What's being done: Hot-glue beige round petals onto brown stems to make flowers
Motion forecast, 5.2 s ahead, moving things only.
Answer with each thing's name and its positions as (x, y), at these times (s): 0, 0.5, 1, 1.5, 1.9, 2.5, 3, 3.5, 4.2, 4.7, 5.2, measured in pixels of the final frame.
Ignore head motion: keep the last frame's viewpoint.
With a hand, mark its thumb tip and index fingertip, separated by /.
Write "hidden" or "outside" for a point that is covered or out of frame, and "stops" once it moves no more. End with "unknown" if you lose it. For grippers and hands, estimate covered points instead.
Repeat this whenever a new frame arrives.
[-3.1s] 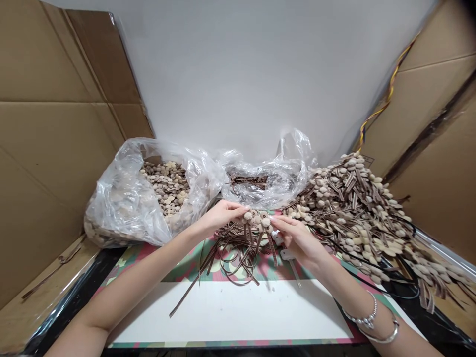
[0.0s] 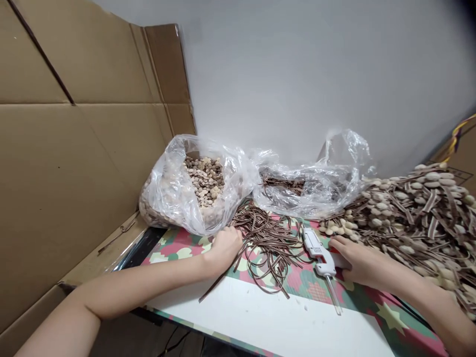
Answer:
white hot glue gun: (321, 256) (321, 256) (321, 247) (367, 240) (355, 243) (390, 239) (374, 240) (372, 239) (375, 241) (380, 242) (374, 241)
cream petal flower: hidden hidden hidden (240, 180) (298, 230) (295, 238) (293, 213) stops
left hand: (238, 233)/(242, 242) (226, 190)/(224, 197) (214, 194)/(218, 194) (245, 173)/(246, 174) (309, 226)/(306, 228) (303, 235)/(299, 239) (297, 205)/(294, 214) stops
right hand: (350, 268)/(337, 258) (344, 262)/(326, 248) (345, 249)/(332, 245) (377, 247)/(365, 237) (374, 243)/(351, 226) (368, 250)/(366, 247) (352, 255)/(347, 259) (348, 255)/(348, 259) (349, 259)/(355, 264) (352, 260)/(362, 267) (349, 258)/(356, 265)

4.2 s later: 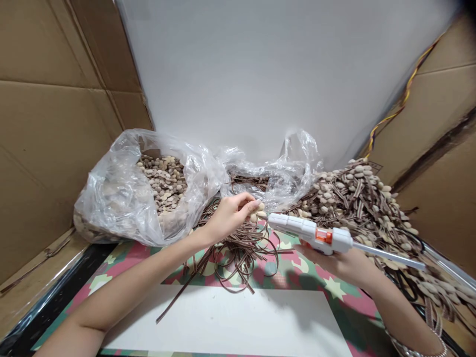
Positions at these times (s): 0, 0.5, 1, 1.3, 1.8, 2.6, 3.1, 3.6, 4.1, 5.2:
white hot glue gun: (315, 234) (318, 234) (315, 233) (316, 233) (316, 233) (304, 241) (292, 250) stops
cream petal flower: (259, 212) (257, 212) (257, 212) (256, 212) (256, 212) (246, 200) (240, 199) (226, 172) (223, 182) (256, 236)
left hand: (260, 202)/(261, 210) (260, 204)/(259, 210) (259, 204)/(259, 211) (259, 203)/(259, 210) (259, 203)/(259, 210) (245, 196)/(251, 192) (239, 196)/(243, 192) (221, 171)/(225, 165) (217, 183)/(221, 183) (250, 231)/(253, 231)
right hand: (301, 250)/(307, 252) (303, 250)/(312, 255) (302, 248)/(308, 253) (303, 247)/(305, 254) (306, 247)/(304, 252) (304, 256)/(310, 249) (296, 269)/(295, 243) (253, 235)/(254, 240) unknown

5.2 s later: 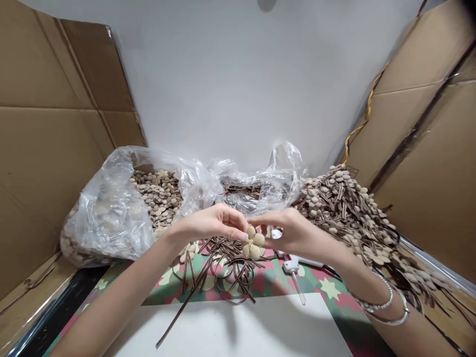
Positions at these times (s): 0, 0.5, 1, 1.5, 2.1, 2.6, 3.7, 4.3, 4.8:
cream petal flower: (254, 243) (259, 239) (255, 236) (265, 235) (268, 239) (270, 242) (271, 241) (268, 232) (255, 211)
folded brown stem: (266, 235) (262, 232) (258, 230) (254, 228) (257, 227) (259, 226) (259, 226) (257, 222) (295, 233)
left hand: (248, 239)/(251, 238) (253, 238)/(257, 237) (250, 234)/(254, 232) (259, 233)/(261, 234) (263, 238)/(267, 240) (264, 240)/(268, 241) (263, 239)/(267, 240) (261, 230)/(265, 231) (252, 213)/(253, 213)
right hand: (261, 240)/(246, 227) (260, 221)/(249, 217) (256, 214)/(246, 199) (259, 211)/(255, 212) (261, 216)/(257, 209) (263, 213)/(260, 215) (260, 215)/(257, 216) (258, 218)/(257, 224) (289, 217)/(288, 220)

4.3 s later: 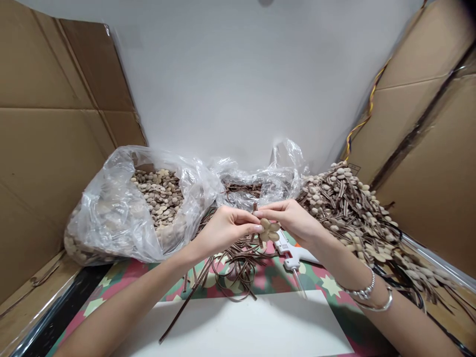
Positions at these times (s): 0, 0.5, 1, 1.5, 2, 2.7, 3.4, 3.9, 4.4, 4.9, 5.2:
cream petal flower: (269, 230) (255, 210) (267, 223) (272, 226) (273, 226) (268, 226) (268, 223) (271, 225) (273, 229) (275, 230) (276, 234)
folded brown stem: (257, 220) (296, 231) (285, 253) (282, 255) (281, 255) (282, 250) (278, 245) (280, 247) (281, 248) (279, 249) (276, 255)
left hand: (261, 228)/(266, 229) (253, 211)/(253, 211) (264, 222)/(260, 224) (269, 226)/(262, 221) (272, 230)/(270, 219) (269, 231)/(273, 220) (267, 225)/(272, 219) (270, 228)/(271, 224) (271, 231)/(274, 229) stops
right hand: (258, 216)/(258, 222) (290, 215)/(289, 218) (280, 238)/(282, 228) (278, 237)/(286, 230) (276, 238)/(286, 231) (282, 240)/(277, 231) (275, 239)/(275, 246) (277, 237)/(281, 249) (281, 234)/(281, 226) (280, 232)/(276, 231) (285, 231)/(275, 223)

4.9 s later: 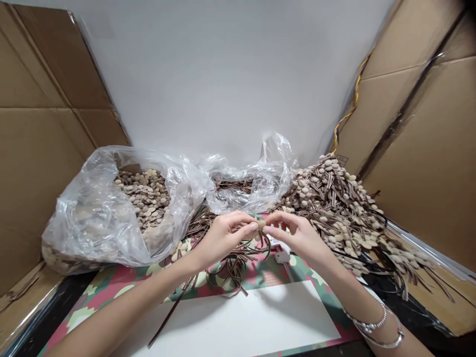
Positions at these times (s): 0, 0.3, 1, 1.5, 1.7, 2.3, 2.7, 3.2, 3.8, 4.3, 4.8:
white hot glue gun: (282, 248) (282, 248) (282, 248) (282, 248) (282, 248) (282, 248) (282, 248) (282, 248) (282, 248) (282, 248) (271, 232)
cream petal flower: (260, 226) (261, 231) (256, 231) (266, 232) (267, 240) (270, 242) (269, 239) (274, 229) (378, 157) hidden hidden
folded brown stem: (265, 245) (261, 252) (247, 249) (257, 250) (258, 259) (262, 265) (263, 261) (265, 249) (371, 174) hidden hidden
left hand: (258, 226)/(264, 229) (258, 230)/(261, 228) (263, 234)/(255, 226) (256, 223)/(270, 242) (270, 252)/(277, 258) (271, 265)/(278, 278) (273, 272)/(280, 281) (272, 271)/(278, 290) (187, 200)/(189, 205) (162, 208)/(161, 203) unknown
right hand: (266, 228)/(263, 227) (270, 227)/(260, 220) (260, 229)/(254, 225) (273, 231)/(275, 232) (276, 239)/(277, 238) (276, 240)/(280, 238) (277, 238)/(279, 234) (286, 228)/(287, 225) (376, 128)/(390, 146) (316, 236)/(299, 229) (308, 227)/(300, 221)

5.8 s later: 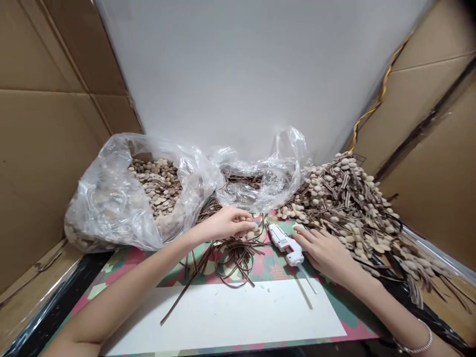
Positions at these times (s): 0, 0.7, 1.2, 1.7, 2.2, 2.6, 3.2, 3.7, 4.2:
white hot glue gun: (288, 246) (330, 188) (310, 213) (300, 221) (321, 207) (315, 213) (304, 217) (304, 218) (305, 221)
cream petal flower: (248, 231) (264, 226) (254, 188) (277, 249) (251, 219) (251, 216) (251, 212) stops
left hand: (259, 225)/(252, 236) (271, 221)/(265, 229) (259, 184)/(258, 190) (284, 243)/(282, 253) (254, 212)/(254, 221) unknown
right hand: (312, 246)/(293, 236) (321, 204)/(315, 193) (314, 224)/(309, 217) (305, 230)/(299, 220) (317, 225)/(306, 223) (305, 240)/(305, 233) (294, 242)/(300, 239) (293, 242)/(301, 242) (293, 243)/(303, 244)

